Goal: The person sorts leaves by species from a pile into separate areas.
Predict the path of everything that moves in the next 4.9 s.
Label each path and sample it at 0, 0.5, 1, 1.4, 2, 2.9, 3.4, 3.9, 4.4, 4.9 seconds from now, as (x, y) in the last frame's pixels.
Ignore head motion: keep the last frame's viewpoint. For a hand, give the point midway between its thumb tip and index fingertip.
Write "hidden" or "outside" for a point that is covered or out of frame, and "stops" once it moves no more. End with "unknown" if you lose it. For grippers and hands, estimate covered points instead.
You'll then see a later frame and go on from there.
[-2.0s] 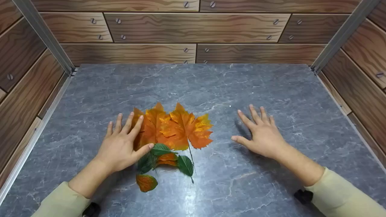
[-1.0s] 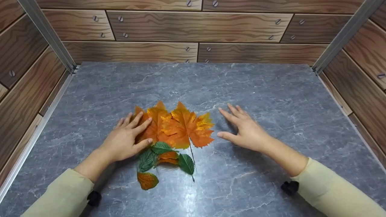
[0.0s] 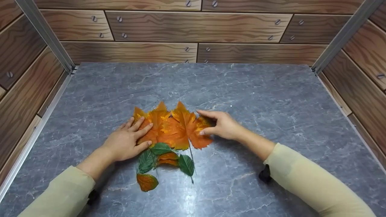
orange maple leaf: (186, 127) (187, 127) (188, 126) (189, 124) (199, 107) (231, 81) (246, 75) (251, 79) (243, 84) (240, 87)
right hand: (203, 125) (201, 128) (201, 126) (203, 123) (216, 107) (251, 81) (263, 77) (267, 83) (259, 88) (256, 89)

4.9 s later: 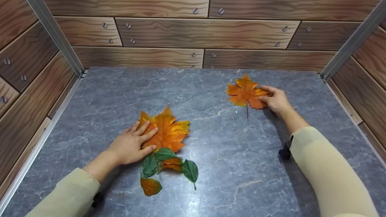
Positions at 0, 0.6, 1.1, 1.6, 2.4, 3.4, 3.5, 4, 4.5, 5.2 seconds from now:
orange maple leaf: (165, 132) (165, 132) (165, 132) (165, 132) (165, 132) (166, 131) (166, 131) (166, 130) (166, 128) (169, 119)
right hand: (262, 95) (267, 95) (251, 109) (249, 115) unknown

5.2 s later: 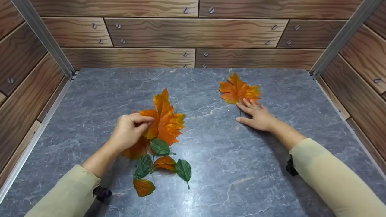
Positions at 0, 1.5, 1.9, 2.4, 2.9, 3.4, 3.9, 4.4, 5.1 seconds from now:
orange maple leaf: (161, 119) (182, 67) (197, 69) (201, 78) (200, 87) (199, 90) stops
left hand: (160, 124) (181, 80) (196, 78) (201, 84) (201, 91) (198, 95) (199, 95) (196, 93) (175, 82)

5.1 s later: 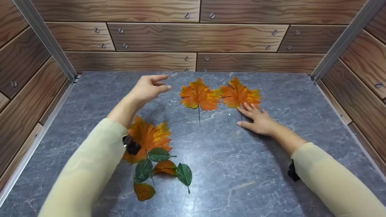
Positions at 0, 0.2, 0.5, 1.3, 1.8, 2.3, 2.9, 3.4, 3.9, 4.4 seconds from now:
left hand: (176, 86) (172, 87) (163, 94) (140, 117) (134, 131) (136, 136) (140, 141) stops

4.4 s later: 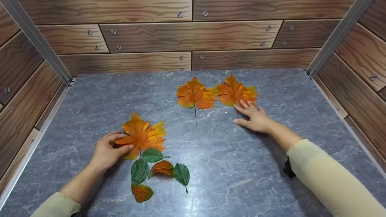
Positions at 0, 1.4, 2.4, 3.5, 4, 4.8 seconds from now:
orange maple leaf: (140, 136) (137, 112) (154, 83) (156, 88) (156, 92) (155, 93)
left hand: (137, 143) (136, 118) (154, 89) (156, 92) (156, 95) (155, 98)

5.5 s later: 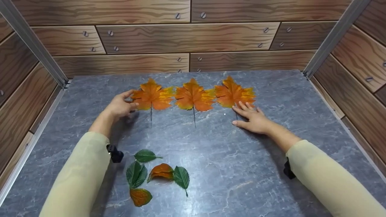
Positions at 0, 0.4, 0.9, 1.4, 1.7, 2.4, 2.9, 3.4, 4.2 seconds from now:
left hand: (144, 100) (137, 98) (145, 116) (152, 143) (155, 152) (155, 157) (155, 157) (155, 157) (152, 154)

